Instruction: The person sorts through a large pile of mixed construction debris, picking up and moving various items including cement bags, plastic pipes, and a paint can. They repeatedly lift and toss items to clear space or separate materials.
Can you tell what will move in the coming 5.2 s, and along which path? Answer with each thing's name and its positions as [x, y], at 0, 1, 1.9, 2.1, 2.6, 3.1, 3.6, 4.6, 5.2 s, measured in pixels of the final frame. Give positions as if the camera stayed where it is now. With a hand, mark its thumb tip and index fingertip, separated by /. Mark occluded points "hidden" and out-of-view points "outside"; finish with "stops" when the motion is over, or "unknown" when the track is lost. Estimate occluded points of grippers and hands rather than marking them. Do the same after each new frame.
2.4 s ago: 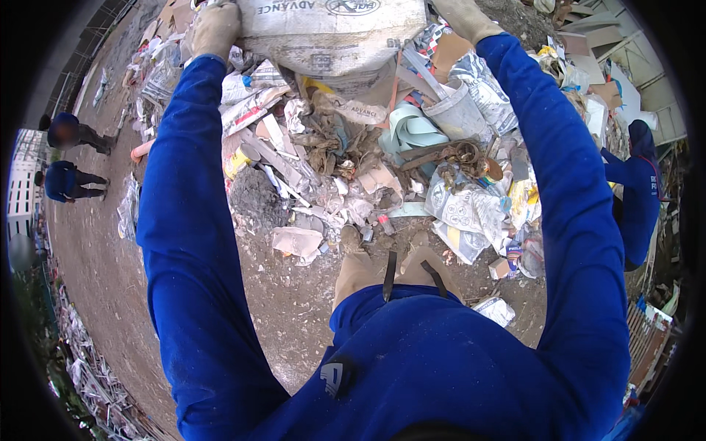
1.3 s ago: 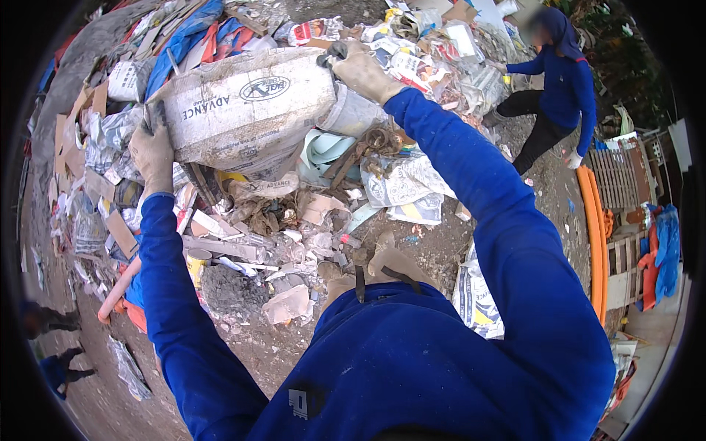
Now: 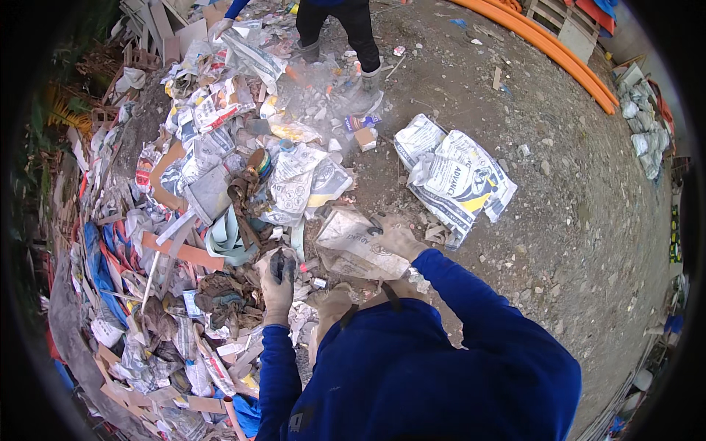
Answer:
dirty white woven cement sack: [359, 245] [474, 174] [474, 174] [474, 174] [474, 174] [474, 174] [474, 174] [474, 174] hidden
torn white and yellow cement sack: [291, 182] [291, 182] [291, 182] [291, 182] [291, 182] [291, 182] [294, 187] [279, 188] [276, 209]
left hand: [288, 267]/[280, 257] [301, 350]/[304, 351] [303, 382]/[308, 384] [332, 385]/[341, 390] [328, 383]/[336, 388] [315, 372]/[323, 377] [330, 375]/[338, 379] [305, 361]/[313, 365] [327, 377]/[334, 377]
right hand: [370, 237]/[374, 217] [412, 203]/[416, 194] [322, 187]/[322, 164] [324, 179]/[321, 151] [322, 174]/[333, 150] [312, 178]/[321, 183] [316, 180]/[322, 173] [297, 201]/[305, 202] [288, 219]/[295, 222]

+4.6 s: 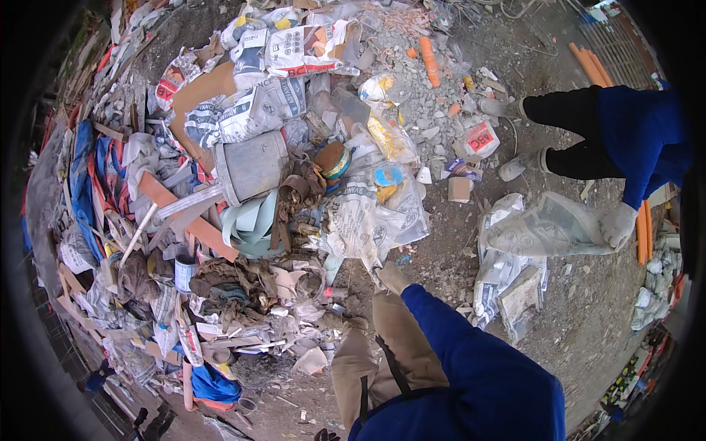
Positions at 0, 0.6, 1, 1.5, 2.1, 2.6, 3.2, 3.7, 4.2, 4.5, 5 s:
torn white and yellow cement sack: [355, 226] [343, 259] [317, 286] [302, 289] [316, 288] [315, 287] [294, 295] [300, 290] [304, 287] [308, 282] [307, 275]
left hand: [324, 429]/[326, 426] [334, 437]/[337, 434] outside/[352, 440] outside [335, 327]/[320, 310] [336, 299]/[337, 296] [266, 321]/[265, 323] [295, 339]/[294, 340] [332, 319]/[337, 311] stops
right hand: [376, 267]/[382, 266] [362, 295]/[366, 297] [289, 323]/[294, 319] [264, 334]/[266, 331] [298, 325]/[301, 322] [326, 319]/[329, 316] [353, 286]/[365, 281] [349, 250]/[351, 247] [344, 246]/[341, 247] [342, 253]/[338, 250] [351, 251]/[349, 252]

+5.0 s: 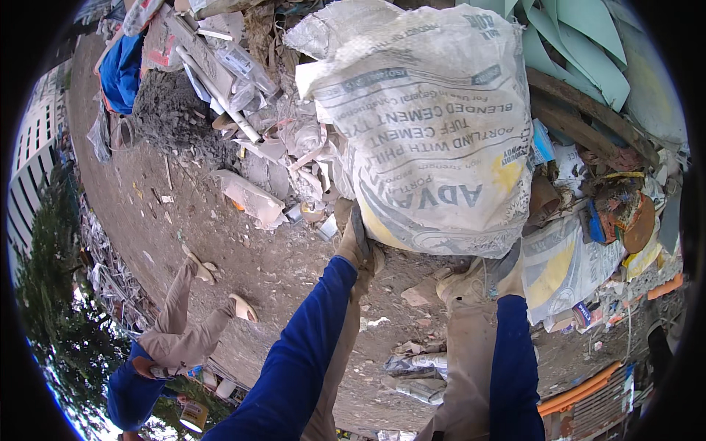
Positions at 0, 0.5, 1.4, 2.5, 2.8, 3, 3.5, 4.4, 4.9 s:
torn white and yellow cement sack: [430, 132] [454, 150] [471, 163] hidden hidden hidden hidden hidden hidden
left hand: [358, 201]/[372, 198] [377, 192]/[373, 178] [399, 251]/[388, 242] unknown
right hand: [518, 233]/[506, 219] [530, 220]/[516, 216] [548, 267]/[551, 258] unknown

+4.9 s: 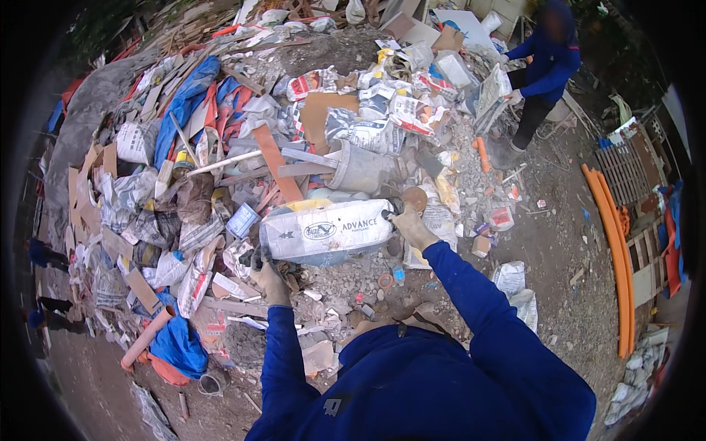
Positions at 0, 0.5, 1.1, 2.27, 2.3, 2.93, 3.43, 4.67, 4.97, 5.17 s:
torn white and yellow cement sack: [328, 232] [411, 257] [519, 319] [488, 326] stops
white and yellow Advance cement sack: [437, 226] [437, 226] [437, 226] [437, 226] [437, 226] [432, 237] [428, 248] [450, 240] [456, 234] [460, 212]
left hand: [264, 248]/[260, 245] [313, 280]/[311, 276] [354, 328]/[349, 327] [403, 297]/[401, 300] [404, 294]/[401, 298] [407, 258]/[397, 264] [395, 267]/[390, 269] [452, 259]/[451, 266] [440, 244]/[442, 246] [431, 212]/[435, 216]
right hand: [389, 216]/[400, 205] [479, 264]/[485, 260] [552, 355]/[553, 356] [502, 261]/[501, 263] [495, 260]/[494, 262] [461, 261]/[459, 267] [458, 250]/[450, 255] [478, 230]/[476, 235] [481, 203]/[475, 208] [484, 175]/[477, 174]

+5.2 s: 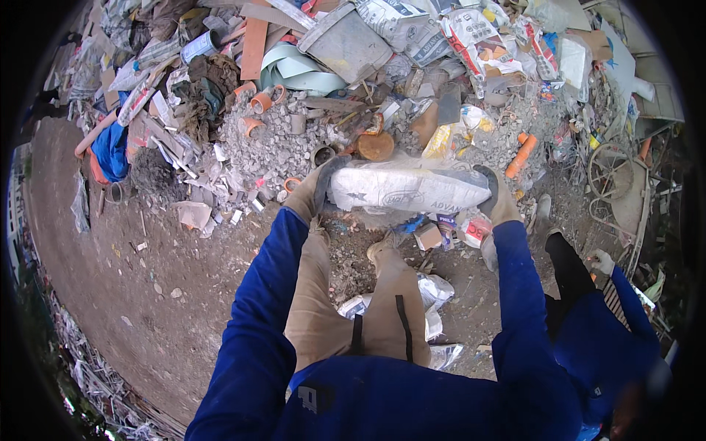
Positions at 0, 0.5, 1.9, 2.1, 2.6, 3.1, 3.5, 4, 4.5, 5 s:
white and yellow Advance cement sack: [408, 190] [456, 131] [403, 253] [401, 284] [414, 331] [406, 330] stops
left hand: [342, 159]/[353, 169] [366, 72]/[383, 101] [262, 217]/[269, 214] [199, 228]/[199, 229] [190, 255]/[190, 251] [199, 276]/[198, 268] [200, 259]/[202, 254] [199, 163]/[203, 159] [219, 211]/[221, 207] [216, 210]/[217, 209]
right hand: [479, 180]/[473, 170] [562, 164]/[548, 158] [440, 326]/[454, 319] [422, 349]/[443, 346] [412, 404]/[432, 402] [372, 369]/[382, 366] [360, 339]/[372, 334] [342, 342]/[346, 339] [377, 326]/[376, 321] [387, 309]/[386, 307]

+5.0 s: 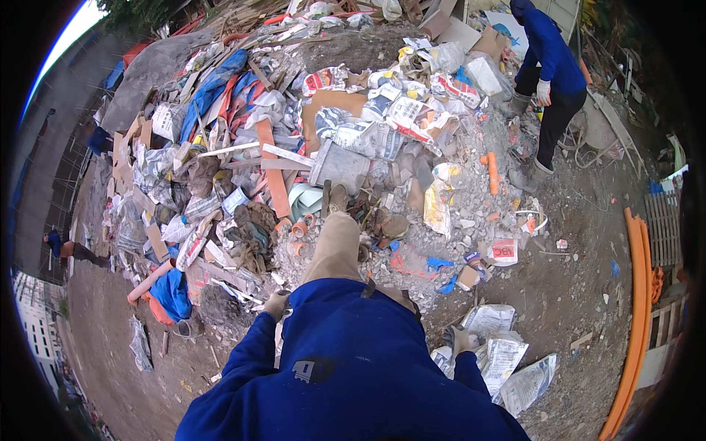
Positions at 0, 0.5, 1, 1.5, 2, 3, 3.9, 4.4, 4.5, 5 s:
white and navy striped cement sack: [344, 130] [344, 130] [344, 130] [344, 130] [344, 130] [365, 164] [390, 196] [369, 139] stops
left hand: [293, 293]/[293, 294] [281, 258]/[279, 257] [295, 195]/[295, 191] [270, 287]/[270, 290] [274, 282]/[276, 280] [289, 203]/[288, 203] [387, 217]/[395, 208] [329, 179]/[314, 178] [343, 189]/[333, 193] [347, 179]/[360, 185]
right hand: [450, 326]/[449, 327] [439, 336]/[436, 337] [432, 279]/[440, 282] [378, 163]/[386, 155] [375, 139]/[371, 129] [393, 197]/[394, 198] [415, 231]/[420, 230] [413, 186]/[420, 174] [399, 180]/[407, 169] [375, 119]/[398, 117]

